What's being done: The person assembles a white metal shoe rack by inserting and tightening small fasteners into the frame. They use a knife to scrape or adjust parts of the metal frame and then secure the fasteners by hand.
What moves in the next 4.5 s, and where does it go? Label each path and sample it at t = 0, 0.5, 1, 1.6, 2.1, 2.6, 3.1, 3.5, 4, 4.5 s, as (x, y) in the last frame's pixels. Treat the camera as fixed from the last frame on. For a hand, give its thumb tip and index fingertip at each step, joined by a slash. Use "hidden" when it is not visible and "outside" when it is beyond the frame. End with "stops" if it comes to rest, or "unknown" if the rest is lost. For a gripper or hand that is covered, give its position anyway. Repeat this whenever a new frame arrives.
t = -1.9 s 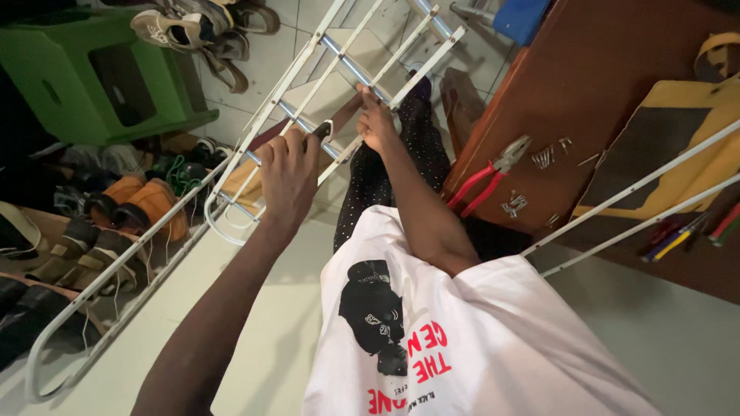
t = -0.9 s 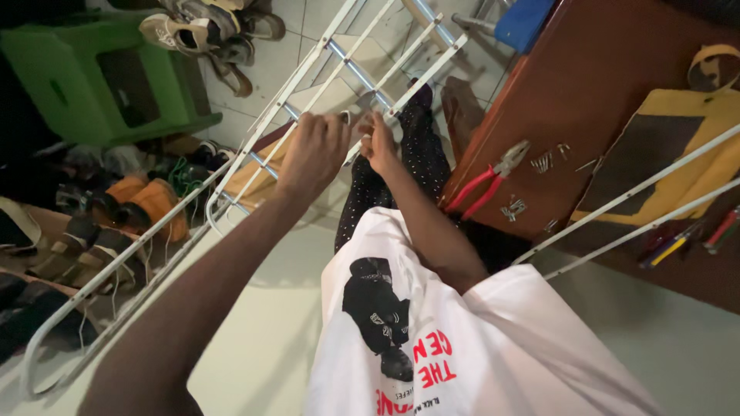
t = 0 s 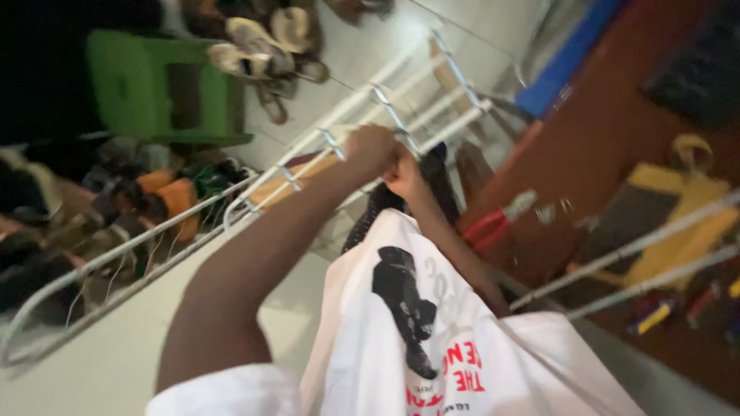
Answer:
kitchen knife with black and white handle: hidden hidden hidden hidden hidden hidden (402, 149) (393, 154) (391, 144) (390, 133)
left hand: (390, 160)/(388, 150) (401, 157)/(402, 152) (395, 164)/(389, 152) (382, 131)/(379, 129) (400, 134)/(399, 131) (397, 151)/(396, 140) (400, 140)/(396, 136) (394, 138)/(380, 124) (399, 119)/(387, 115) (388, 124)/(374, 127)
right hand: (400, 144)/(385, 145) (390, 135)/(379, 136) (398, 125)/(389, 133) (398, 139)/(403, 157) (390, 133)/(393, 147) (401, 153)/(410, 158) (379, 158)/(391, 141) (377, 150)/(394, 147) (379, 146)/(380, 126) (426, 113)/(416, 89)

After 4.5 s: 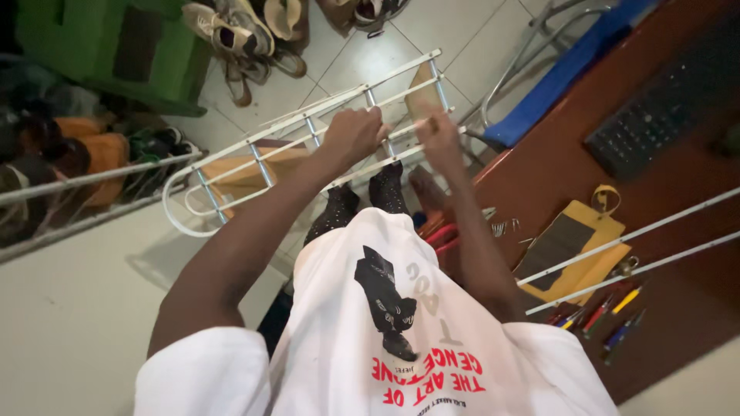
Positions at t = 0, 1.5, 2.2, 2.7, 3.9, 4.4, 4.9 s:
kitchen knife with black and white handle: (383, 134) (367, 125) (370, 122) (368, 123) (388, 104) (369, 120) hidden
left hand: (384, 124)/(369, 123) (359, 152)/(350, 142) (361, 146)/(354, 136) (360, 146)/(354, 135) (388, 117)/(374, 107) (369, 122)/(360, 124) (362, 132)/(359, 129)
right hand: (420, 126)/(417, 103) (359, 145)/(358, 121) (359, 139)/(363, 125) (359, 143)/(363, 126) (366, 169)/(382, 154) (362, 122)/(373, 109) (355, 123)/(366, 109)

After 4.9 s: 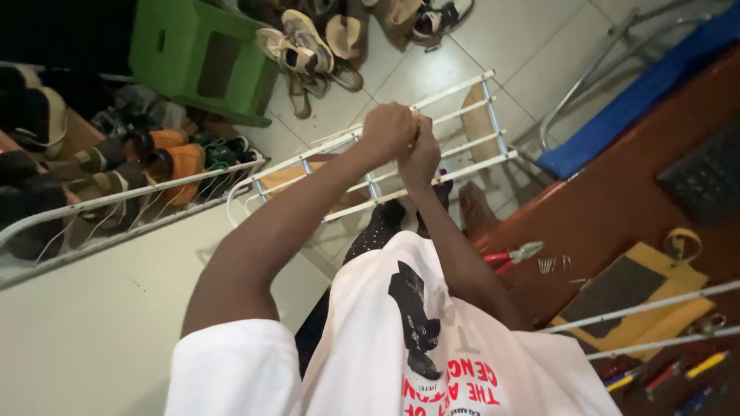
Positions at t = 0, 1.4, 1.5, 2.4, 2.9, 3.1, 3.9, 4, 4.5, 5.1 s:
kitchen knife with black and white handle: hidden (404, 125) (399, 126) (401, 126) (401, 125) (400, 126) (403, 124) (402, 125) (414, 113) (417, 106)
left hand: (408, 137)/(405, 134) (391, 142)/(385, 137) (390, 161)/(387, 139) (377, 159)/(385, 138) (377, 165)/(384, 141) (390, 145)/(386, 136) (375, 170)/(388, 141) (381, 158)/(389, 137) (396, 131)/(402, 121) (415, 102)/(396, 108)
right hand: (401, 128)/(413, 115) (391, 135)/(403, 123) (391, 132)/(400, 120) (393, 135)/(402, 120) (394, 135)/(402, 119) (394, 134)/(403, 118) (394, 134)/(403, 120) (394, 134)/(404, 120) (398, 126)/(407, 115) (402, 148)/(426, 131)

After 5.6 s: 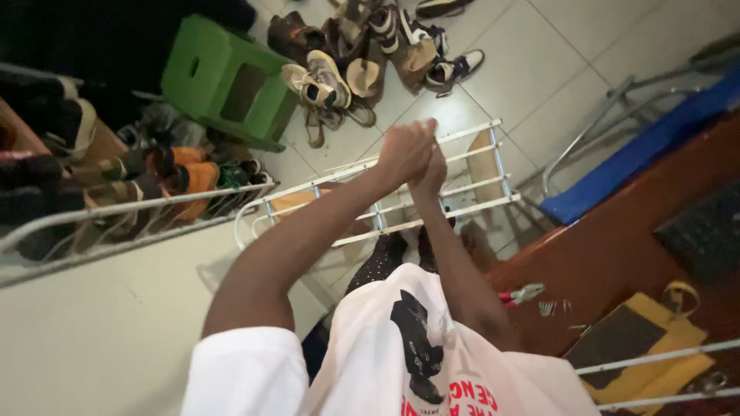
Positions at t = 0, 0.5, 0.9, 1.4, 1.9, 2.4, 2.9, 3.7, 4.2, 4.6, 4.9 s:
kitchen knife with black and white handle: hidden hidden hidden hidden hidden (432, 155) (409, 153) (414, 142) (415, 148) (399, 151) (407, 146)
left hand: (427, 145)/(421, 134) (433, 148)/(432, 142) (437, 148)/(440, 141) (406, 153)/(408, 141) (419, 147)/(413, 137) (425, 153)/(420, 141) (399, 151)/(402, 142) (415, 138)/(406, 137) (392, 159)/(402, 137) (388, 150)/(385, 138) (408, 143)/(397, 134)
right hand: (417, 145)/(420, 142) (421, 168)/(441, 151) (462, 189)/(484, 176) (400, 153)/(411, 140) (417, 149)/(419, 139) (420, 153)/(427, 144) (401, 153)/(410, 139) (389, 177)/(392, 174) (408, 142)/(391, 137) (390, 167)/(370, 166) (378, 182)/(362, 183)

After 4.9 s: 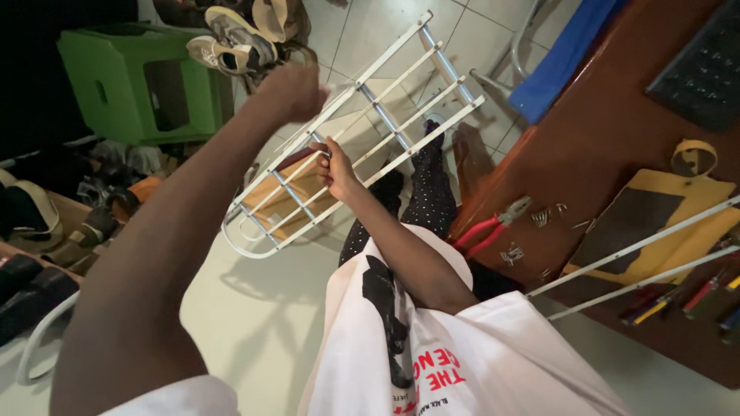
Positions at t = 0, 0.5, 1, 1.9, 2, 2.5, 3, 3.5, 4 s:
kitchen knife with black and white handle: (326, 92) (323, 100) (325, 99) (317, 100) (318, 104) (326, 110) (328, 91) stops
left hand: (324, 89)/(310, 84) (307, 125)/(298, 107) (310, 128)/(312, 108) (306, 101)/(293, 96) (304, 101)/(292, 97) (309, 112)/(307, 101) (316, 105)/(312, 96) (311, 119)/(314, 96) (311, 93)/(301, 98)
right hand: (329, 139)/(314, 148) (321, 101)/(321, 128) (331, 104)/(323, 131) (329, 126)/(301, 136) (335, 123)/(306, 133) (329, 103)/(328, 115) (337, 113)/(316, 126) (325, 91)/(317, 109) (328, 98)/(319, 126)

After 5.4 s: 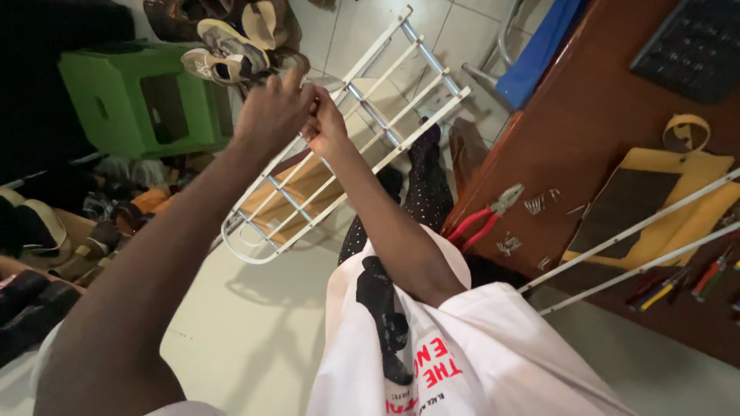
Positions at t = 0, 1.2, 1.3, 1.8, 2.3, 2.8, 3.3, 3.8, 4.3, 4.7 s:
kitchen knife with black and white handle: (314, 90) (378, 148) (381, 146) (391, 144) (397, 141) (421, 128) (447, 115) (451, 111) (443, 117) (425, 111)
left hand: (304, 107)/(296, 82) (349, 173)/(354, 150) (352, 174)/(359, 152) (364, 170)/(368, 147) (367, 167)/(373, 148) (388, 156)/(407, 128) (432, 144)/(428, 134) (442, 133)/(434, 125) (423, 130)/(420, 125) (416, 117)/(398, 111)
right hand: (319, 85)/(319, 104) (440, 102)/(434, 104) (439, 100)/(431, 96) (445, 98)/(435, 92) (443, 100)/(433, 94) (440, 101)/(428, 99) (434, 108)/(425, 111) (422, 106)/(418, 107) (423, 104)/(418, 108) (424, 112)/(418, 113)

